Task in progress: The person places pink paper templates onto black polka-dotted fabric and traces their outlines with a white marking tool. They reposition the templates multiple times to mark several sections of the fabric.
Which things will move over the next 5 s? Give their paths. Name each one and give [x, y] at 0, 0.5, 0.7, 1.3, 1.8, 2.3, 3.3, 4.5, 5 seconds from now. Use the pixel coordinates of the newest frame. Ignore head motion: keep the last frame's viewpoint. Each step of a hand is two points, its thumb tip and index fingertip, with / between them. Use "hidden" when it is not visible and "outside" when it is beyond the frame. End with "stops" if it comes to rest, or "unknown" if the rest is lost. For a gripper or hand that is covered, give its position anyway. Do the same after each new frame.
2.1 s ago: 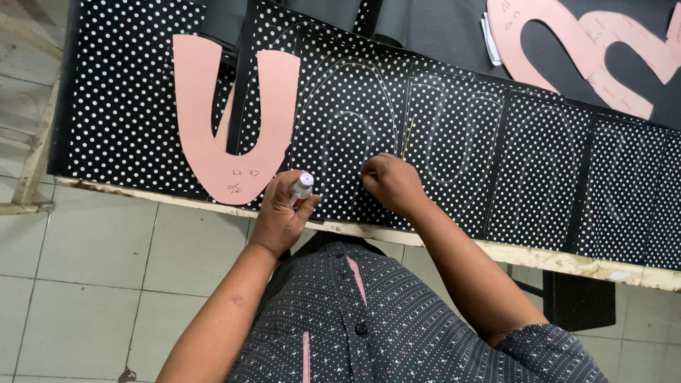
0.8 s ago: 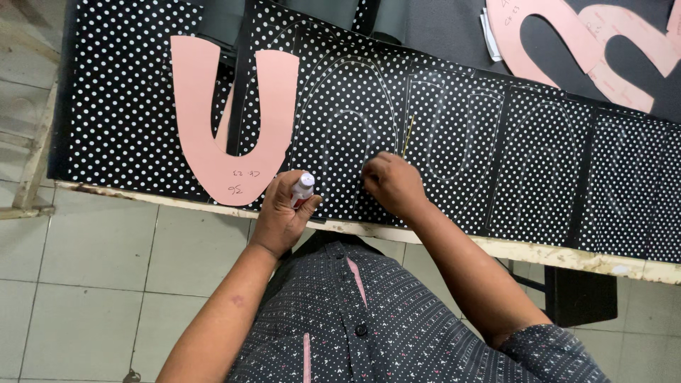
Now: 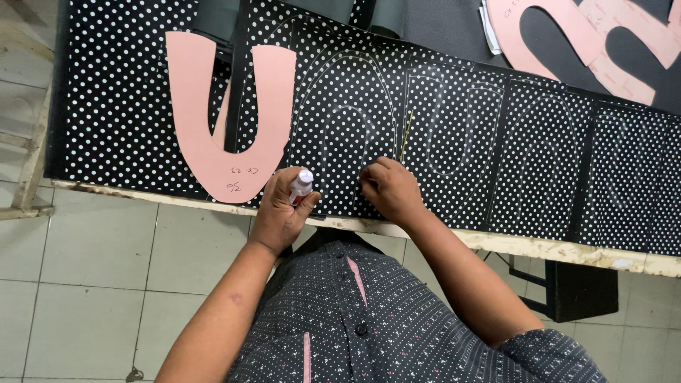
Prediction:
small grey wiping wad: [389, 164] [399, 163] [404, 163] hidden hidden [378, 170] hidden hidden hidden
right hand: [363, 180]/[365, 179] [372, 170]/[374, 168] [395, 162]/[394, 158] [372, 175]/[373, 173] [383, 162]/[384, 161] [381, 172]/[386, 166] [361, 196]/[362, 193] [359, 195]/[359, 193] [361, 201]/[363, 199]

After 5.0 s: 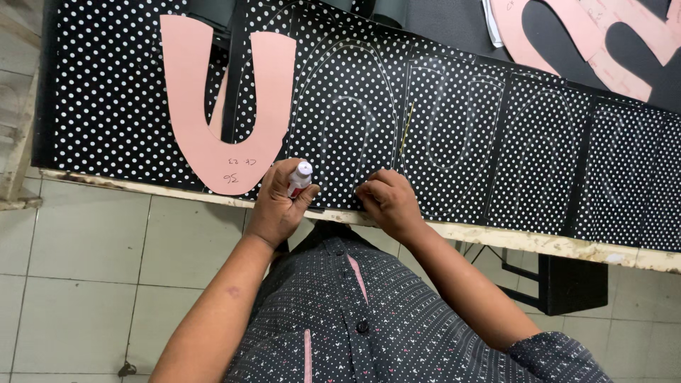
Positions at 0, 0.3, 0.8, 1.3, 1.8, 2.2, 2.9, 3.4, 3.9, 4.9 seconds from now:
pink U-shaped paper template marked 36: [228, 159] [228, 159] [228, 159] [228, 159] [228, 159] [226, 152] [195, 147] [179, 144] [173, 137] [168, 133]
small white bottle with red label: [300, 176] [300, 175] [299, 174] [258, 201] [230, 196] [210, 186] [170, 167] [169, 166] [205, 162] [234, 154]
small grey wiping wad: hidden hidden hidden [381, 224] [385, 189] [379, 180] [279, 134] [324, 173] [351, 188] hidden
left hand: [319, 190]/[304, 164] [318, 190]/[304, 163] [316, 188]/[301, 162] [276, 217]/[263, 189] [253, 209]/[237, 185] [236, 194]/[205, 167] [192, 180]/[182, 154] [196, 178]/[177, 150] [222, 178]/[217, 148] [248, 173]/[244, 142]
right hand: [359, 195]/[361, 193] [357, 203]/[358, 199] [363, 199]/[366, 199] [382, 222]/[377, 214] [384, 192]/[382, 181] [377, 179]/[374, 172] [262, 138]/[275, 118] [320, 178]/[323, 167] [347, 192]/[348, 184] [343, 208]/[340, 206]

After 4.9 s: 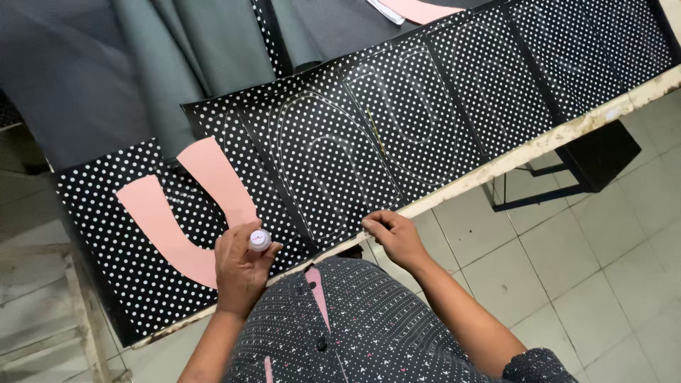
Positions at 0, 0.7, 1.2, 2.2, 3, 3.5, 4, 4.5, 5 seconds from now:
pink U-shaped paper template marked 36: [209, 261] [200, 262] [200, 262] [200, 262] [200, 262] [200, 262] [226, 253] [222, 258] [402, 193]
small white bottle with red label: [260, 240] [150, 270] [147, 309] outside hidden hidden hidden hidden hidden
thin gold marking pen refill: [376, 135] [376, 135] [376, 135] [376, 135] [376, 135] [376, 135] [407, 124] [434, 115] [449, 156]
left hand: [279, 248]/[261, 226] [174, 256]/[137, 255] [176, 303]/[140, 286] outside [64, 359]/[30, 372] [205, 277]/[167, 280] [226, 243]/[148, 256] [165, 266]/[165, 261] [345, 215]/[346, 211]
right hand: [368, 224]/[364, 224] [294, 231]/[285, 234] [191, 267]/[187, 266] [206, 247]/[179, 219] [203, 229]/[192, 208] [410, 146]/[414, 132] [363, 125]/[360, 116] [429, 119]/[419, 129] [441, 157]/[429, 160]

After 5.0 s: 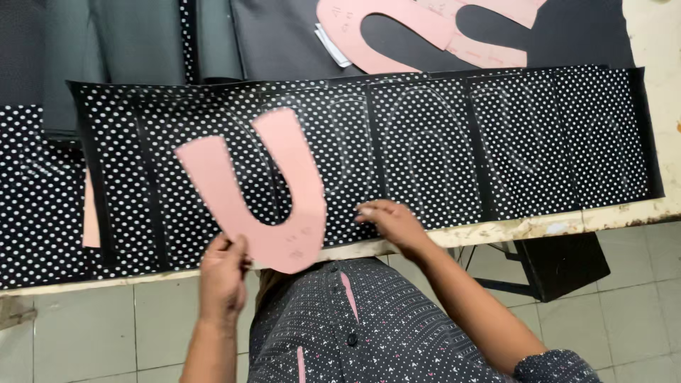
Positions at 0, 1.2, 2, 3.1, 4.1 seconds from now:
pink U-shaped paper template marked 36: [277, 237] [328, 206] stops
thin gold marking pen refill: [372, 212] [390, 192] [389, 194] [390, 195] hidden
left hand: [244, 236]/[248, 232] [307, 213]/[290, 173] stops
right hand: [367, 210]/[360, 208] [372, 193]/[379, 189] [375, 195]/[380, 176] [375, 197]/[381, 178] [348, 156]/[357, 129]

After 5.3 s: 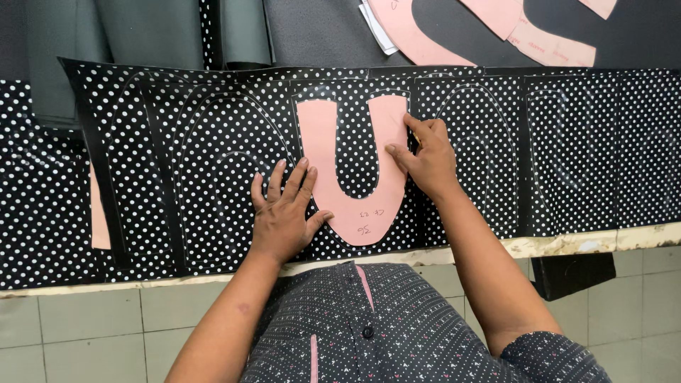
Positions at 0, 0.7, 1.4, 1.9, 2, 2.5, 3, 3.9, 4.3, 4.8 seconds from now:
thin gold marking pen refill: hidden [416, 137] hidden hidden hidden hidden [361, 118] [410, 107] [386, 106] [353, 104]
left hand: [330, 214]/[312, 171] [328, 211]/[311, 170] [326, 210]/[310, 170] [326, 210]/[310, 170] [326, 211]/[311, 170] [329, 211]/[313, 168] [332, 213]/[323, 149] [330, 215]/[313, 145] [332, 213]/[315, 143] [334, 214]/[328, 146]
right hand: [389, 150]/[407, 118] [389, 150]/[407, 118] [388, 150]/[406, 120] [388, 150]/[406, 121] [388, 150]/[406, 121] [394, 120]/[389, 117] [377, 84]/[367, 100] [390, 119]/[409, 90] [377, 97]/[373, 97] [359, 97]/[353, 97]

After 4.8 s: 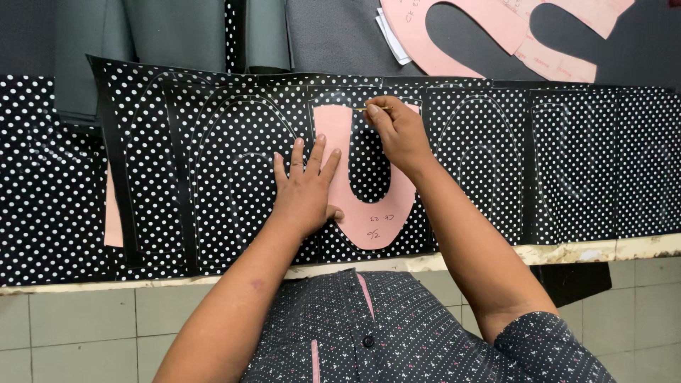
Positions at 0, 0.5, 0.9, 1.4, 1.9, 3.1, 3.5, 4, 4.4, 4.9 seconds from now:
thin gold marking pen refill: [365, 111] [359, 152] [364, 192] [395, 187] [408, 181] [406, 171] [404, 147] [402, 109] [364, 109] [368, 112]
right hand: [371, 104]/[365, 104] [357, 158]/[356, 151] [368, 196]/[360, 189] [399, 185]/[396, 184] [408, 179]/[403, 178] [406, 166]/[404, 168] [403, 142]/[403, 142] [399, 108]/[396, 108] [361, 108]/[357, 106] [366, 111]/[367, 110]

